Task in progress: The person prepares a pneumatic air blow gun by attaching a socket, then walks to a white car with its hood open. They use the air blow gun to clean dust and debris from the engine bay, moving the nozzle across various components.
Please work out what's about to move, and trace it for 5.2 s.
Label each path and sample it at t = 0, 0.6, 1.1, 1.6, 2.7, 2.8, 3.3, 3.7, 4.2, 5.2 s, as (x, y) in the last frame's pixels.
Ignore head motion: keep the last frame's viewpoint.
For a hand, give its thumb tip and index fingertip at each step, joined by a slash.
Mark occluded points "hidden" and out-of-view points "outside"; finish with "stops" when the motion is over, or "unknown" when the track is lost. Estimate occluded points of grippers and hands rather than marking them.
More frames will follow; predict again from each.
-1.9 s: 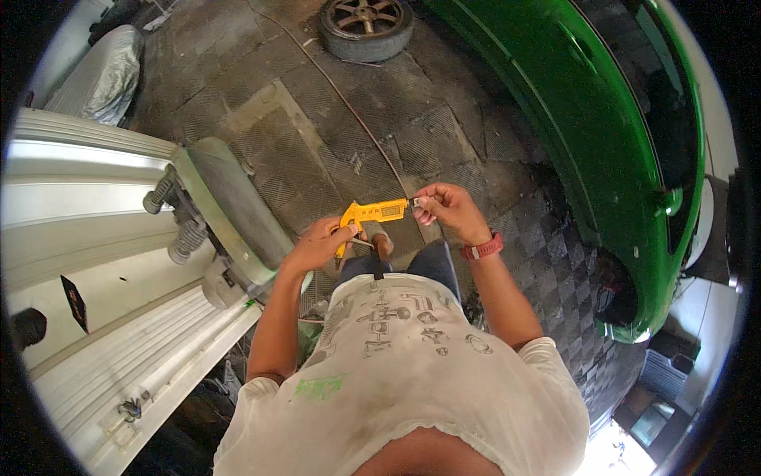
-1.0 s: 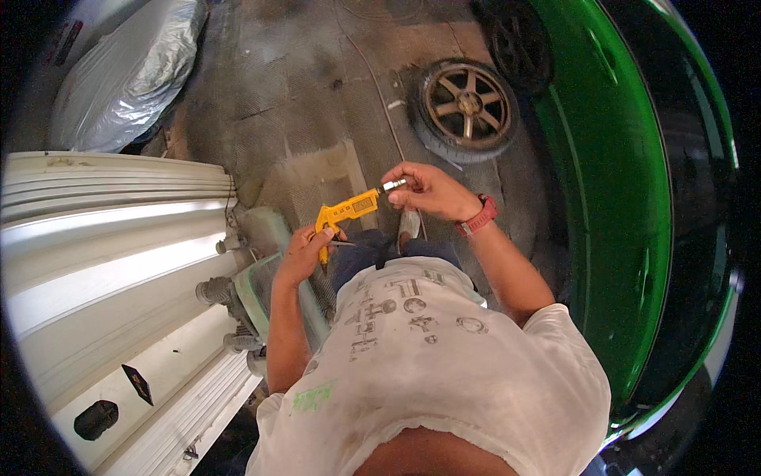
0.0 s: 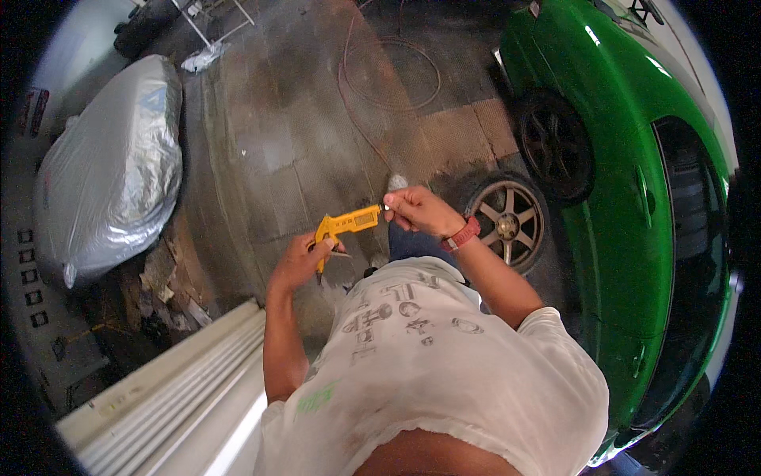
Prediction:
yellow air blow gun: (346, 224) (275, 5) outside outside outside outside outside outside outside outside
red air hose: (348, 86) (348, 86) (348, 86) (348, 86) (348, 86) (348, 86) (348, 86) (348, 86) (348, 86) (360, 70)
left hand: (332, 241)/(338, 250) (249, 31)/(249, 38) outside outside outside outside outside outside outside outside
right hand: (384, 213)/(382, 214) (307, 10)/(312, 23) outside outside outside outside outside outside outside (401, 51)/(401, 51)

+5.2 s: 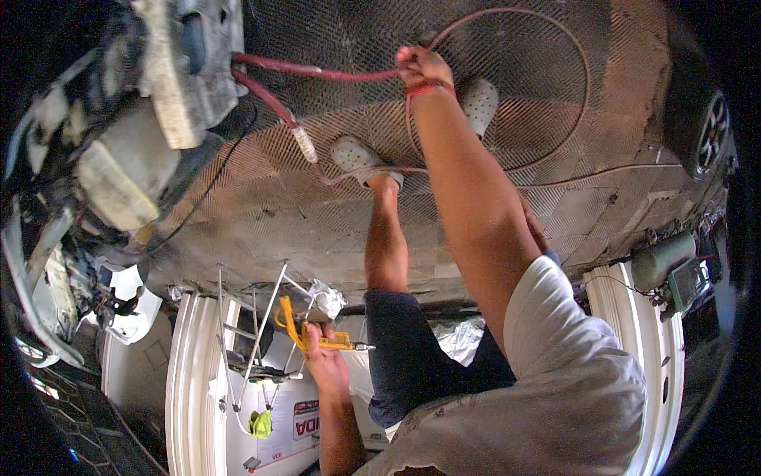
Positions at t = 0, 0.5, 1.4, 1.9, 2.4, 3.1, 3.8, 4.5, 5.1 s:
yellow air blow gun: (304, 342) hidden hidden hidden hidden hidden hidden hidden outside
red air hose: (339, 75) (418, 61) hidden hidden hidden (374, 463) (721, 310) outside outside

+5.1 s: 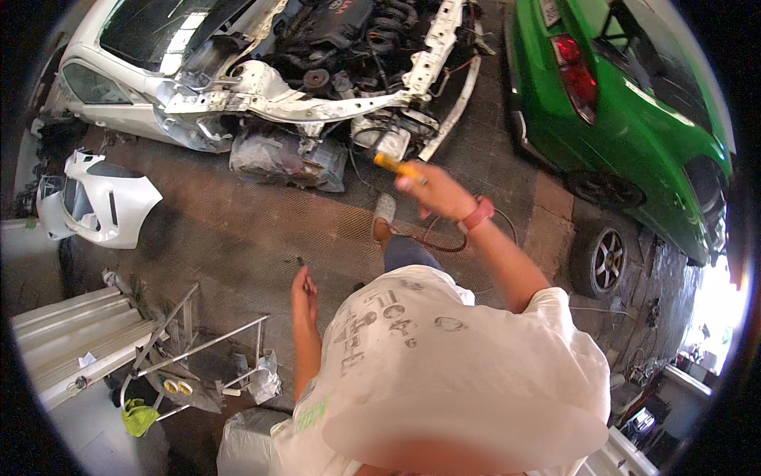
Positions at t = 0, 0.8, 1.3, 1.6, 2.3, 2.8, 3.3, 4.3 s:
yellow air blow gun: (402, 169) (312, 94) (312, 95) (315, 87) (329, 13) (330, 29) (369, 79) (409, 116)
red air hose: (442, 248) (459, 132) (406, 124) (396, 120) (341, 151) (373, 155) (387, 151) (412, 171)
left hand: (303, 274)/(306, 274) (276, 232)/(280, 228) (242, 237)/(250, 235) (233, 203)/(239, 201) (236, 235)/(243, 230) (247, 228)/(254, 220) (248, 216)/(254, 210) (255, 221)/(260, 215)
right hand: (400, 181)/(401, 180) (300, 93)/(319, 105) (307, 90)/(329, 94) (301, 92)/(324, 98) (316, 14)/(340, 21) (315, 34)/(335, 43) (354, 77)/(372, 93) (399, 116)/(414, 127)

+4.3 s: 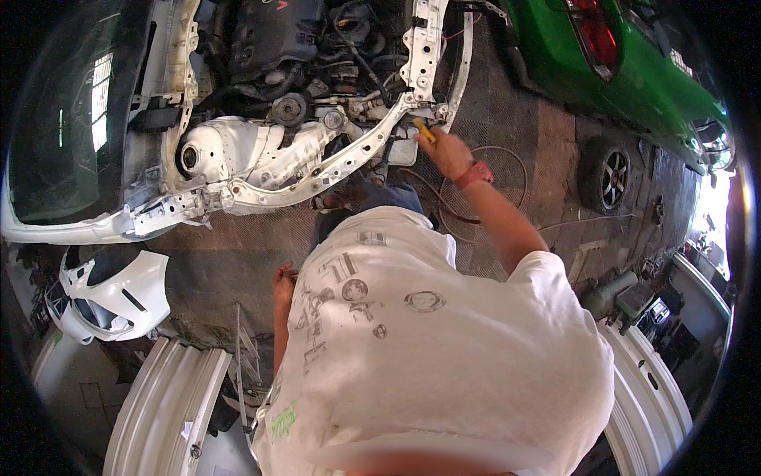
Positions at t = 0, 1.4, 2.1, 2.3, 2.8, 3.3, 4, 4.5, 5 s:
yellow air blow gun: (424, 131) (421, 129) (282, 142) (288, 135) (315, 141) (309, 134) (285, 108) (339, 118) (305, 143)
red air hose: (446, 205) (442, 204) (474, 153) (472, 153) (476, 154) (469, 157) (486, 165) (424, 187) (465, 152)
left hand: (289, 270)/(289, 262) (285, 272)/(285, 263) (288, 275)/(288, 265) (292, 280)/(293, 270) (299, 279)/(301, 269) (307, 287)/(308, 274) (301, 284)/(303, 276) (305, 287)/(308, 278) (292, 278)/(295, 272)
right hand: (415, 139)/(431, 139) (414, 134)/(419, 138) (275, 159)/(293, 152) (279, 145)/(300, 139) (309, 149)/(331, 148) (300, 147)/(321, 139) (274, 120)/(299, 111) (329, 125)/(349, 117) (295, 157)/(319, 149)

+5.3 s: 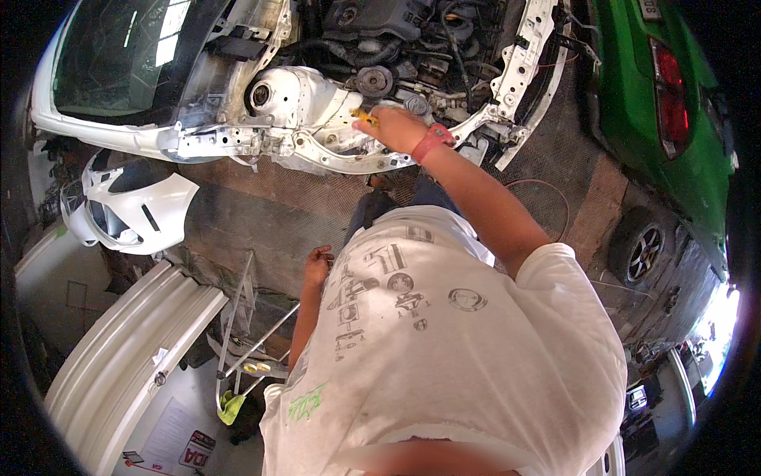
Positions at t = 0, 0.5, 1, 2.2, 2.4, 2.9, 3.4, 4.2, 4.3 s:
yellow air blow gun: (367, 118) (322, 58) (366, 113) (250, 128) (230, 121) outside outside (291, 107) (299, 118)
red air hose: (533, 181) (538, 182) (539, 185) (368, 214) (348, 225) (363, 117) (381, 78) (375, 201) (385, 200)
left hand: (324, 254)/(329, 247) (316, 249)/(321, 243) (316, 249)/(321, 240) (343, 266)/(348, 264) (357, 297)/(366, 297) (370, 294)/(376, 291) (371, 303)/(372, 297) (368, 286)/(373, 282) (369, 285)/(374, 282)
right hand: (356, 123)/(377, 121) (310, 68)/(335, 68) (354, 125)/(377, 117) (235, 136)/(273, 135) (220, 135)/(248, 141) outside outside (277, 109)/(301, 127) (283, 116)/(306, 134)

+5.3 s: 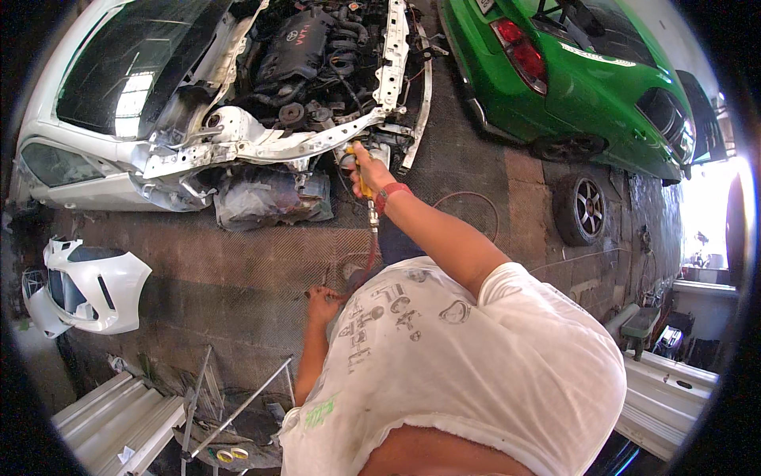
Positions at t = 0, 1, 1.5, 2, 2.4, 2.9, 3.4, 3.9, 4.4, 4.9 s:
yellow air blow gun: (358, 164) (480, 84) (468, 32) (429, 14) outside outside outside outside outside outside
red air hose: (371, 256) (469, 182) (474, 129) (459, 94) (439, 53) (430, 21) (433, 7) outside outside outside
left hand: (342, 299)/(333, 293) (415, 234)/(408, 231) (434, 192)/(425, 191) (433, 152)/(428, 161) (443, 119)/(441, 129) (450, 69)/(456, 82) (449, 51)/(453, 64) (452, 36)/(451, 45) outside/(435, 7) outside
right hand: (360, 142)/(351, 167) (484, 72)/(473, 89) (471, 20)/(460, 36) (427, 3)/(426, 19) outside outside outside outside outside outside

